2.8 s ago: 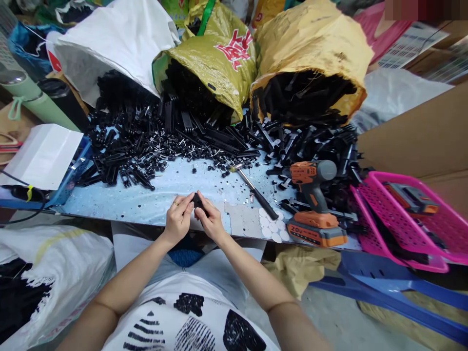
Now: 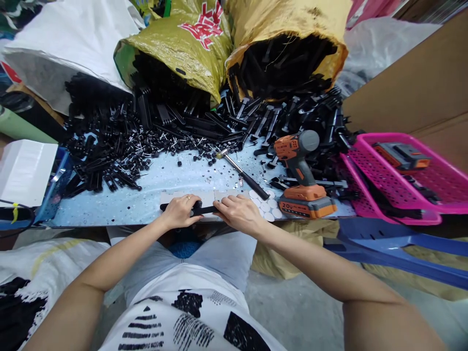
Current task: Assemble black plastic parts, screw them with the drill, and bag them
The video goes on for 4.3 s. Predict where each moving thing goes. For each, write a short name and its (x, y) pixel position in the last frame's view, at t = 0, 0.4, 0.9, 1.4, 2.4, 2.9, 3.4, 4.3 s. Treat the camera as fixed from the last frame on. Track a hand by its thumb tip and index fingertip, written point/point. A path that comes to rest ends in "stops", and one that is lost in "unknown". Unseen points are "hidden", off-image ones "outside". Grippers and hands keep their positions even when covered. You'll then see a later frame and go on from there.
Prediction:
black plastic channel housing: (184, 207) (188, 204) (184, 203) (185, 204) (189, 207) (186, 203) (189, 213) (176, 171)
left hand: (203, 216)/(200, 202) (197, 180)/(194, 173) (163, 194)/(164, 198) (168, 202)/(167, 204) (204, 216)/(200, 204) (201, 216)/(198, 200) (186, 199)/(184, 208) (189, 178)/(183, 166)
right hand: (215, 211)/(216, 205) (210, 192)/(213, 188) (206, 193)/(205, 192) (203, 200)/(203, 202) (211, 214)/(203, 203) (211, 212)/(213, 198) (206, 224)/(219, 215) (230, 141)/(230, 136)

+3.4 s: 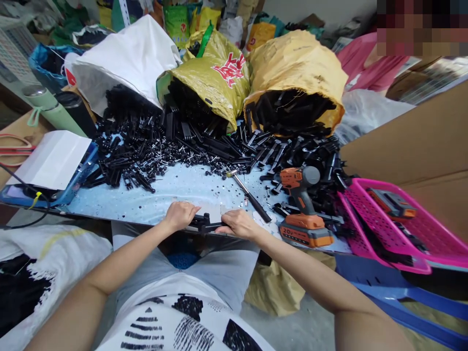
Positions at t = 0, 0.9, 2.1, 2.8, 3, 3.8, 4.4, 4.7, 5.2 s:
black plastic channel housing: (197, 221) (189, 181) (185, 171) stops
black plastic channel housing: hidden (236, 161) (206, 202) (200, 197) (196, 200) (190, 208) stops
black plastic link bar: hidden hidden hidden hidden hidden (254, 163) (207, 222) stops
left hand: (199, 207)/(194, 215) (202, 189)/(198, 177) (185, 199)/(189, 198) (194, 202)/(196, 192) (191, 198)/(195, 188) (194, 209)/(199, 202) (201, 213)/(203, 207) (205, 225)/(202, 206) (206, 224)/(203, 208)
right hand: (216, 232)/(227, 228) (242, 164)/(242, 159) (208, 209)/(205, 195) (202, 205)/(198, 190) (197, 207)/(196, 191) (240, 169)/(242, 169) (213, 225)/(218, 221) (213, 222)/(216, 217) (215, 220)/(220, 215)

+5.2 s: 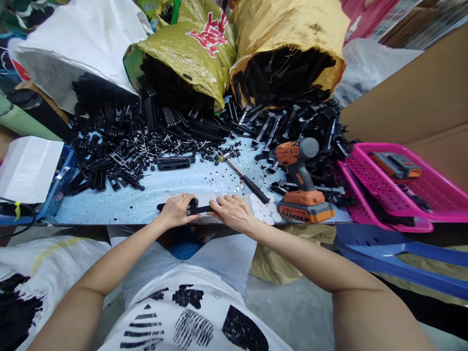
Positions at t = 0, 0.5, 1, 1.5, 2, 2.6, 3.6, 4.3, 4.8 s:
black plastic channel housing: (183, 205) (187, 204) (194, 197) (194, 197) (194, 197) (196, 198) (198, 203) (206, 274) (196, 205)
black plastic link bar: (203, 210) (207, 208) (222, 204) (222, 204) (222, 204) (214, 203) (216, 207) (234, 276) hidden
left hand: (201, 216)/(196, 200) (207, 213)/(201, 200) (209, 162)/(209, 162) (174, 192)/(176, 190) (169, 193)/(174, 190) (179, 196)/(183, 193) (205, 211)/(204, 197) (191, 253)/(204, 262) (198, 223)/(195, 196)
right hand: (209, 212)/(214, 205) (214, 210)/(220, 204) (265, 174)/(263, 172) (249, 165)/(247, 164) (217, 187)/(220, 184) (212, 195)/(214, 195) (217, 210)/(218, 197) (237, 279)/(223, 264) (193, 165)/(194, 156)

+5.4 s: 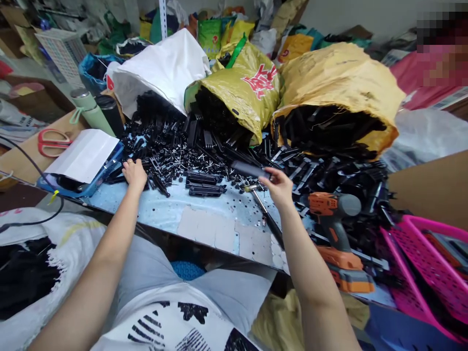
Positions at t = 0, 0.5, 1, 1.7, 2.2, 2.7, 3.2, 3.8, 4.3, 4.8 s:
black plastic channel housing: (250, 171) (228, 210) (230, 212) (222, 217) (217, 216) (219, 229) (213, 220) (208, 221) stops
short black plastic lever: (132, 172) (183, 193) (201, 207) (207, 221) (211, 216) (205, 227) (199, 237) (188, 217) stops
black plastic link bar: hidden hidden hidden hidden hidden hidden (283, 228) (236, 236) (228, 235) (227, 233)
left hand: (141, 165)/(139, 162) (187, 191)/(181, 191) (204, 211)/(205, 201) (211, 223)/(216, 212) (211, 219)/(216, 207) (210, 221)/(221, 221) (207, 222)/(212, 216) (215, 225)/(217, 219) (222, 242)/(219, 220) (220, 236)/(216, 222)
right hand: (257, 178)/(262, 171) (223, 198)/(236, 192) (223, 214)/(225, 202) (220, 224)/(216, 207) (216, 224)/(217, 206) (289, 211)/(294, 211) (276, 225)/(293, 222) (240, 245)/(245, 240) (232, 241)/(239, 237) (234, 236)/(239, 231)

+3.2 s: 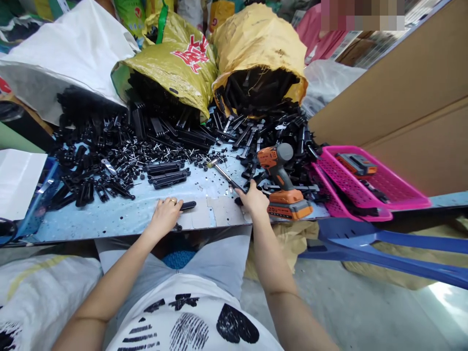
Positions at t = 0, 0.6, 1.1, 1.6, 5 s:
short black plastic lever: (176, 227) (159, 213) (157, 215) (155, 216) (141, 233)
black plastic link bar: (245, 190) (208, 213) (200, 215) (197, 214) (193, 209)
left hand: (180, 211)/(183, 203) (187, 211)/(189, 204) (197, 223)/(190, 204) (194, 219)/(187, 207) unknown
right hand: (239, 190)/(252, 182) (214, 219)/(217, 213) (206, 218)/(212, 212) (204, 214)/(208, 207) (92, 260)/(94, 259)

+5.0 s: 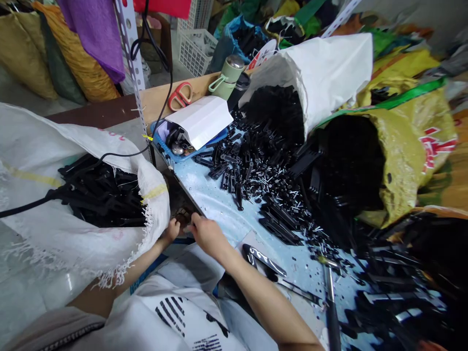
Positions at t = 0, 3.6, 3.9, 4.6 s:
small round grey object: hidden hidden (182, 228) (222, 263)
right hand: (193, 223)/(193, 222) (231, 217)/(230, 212) (227, 231)/(232, 216) (220, 275)/(224, 254)

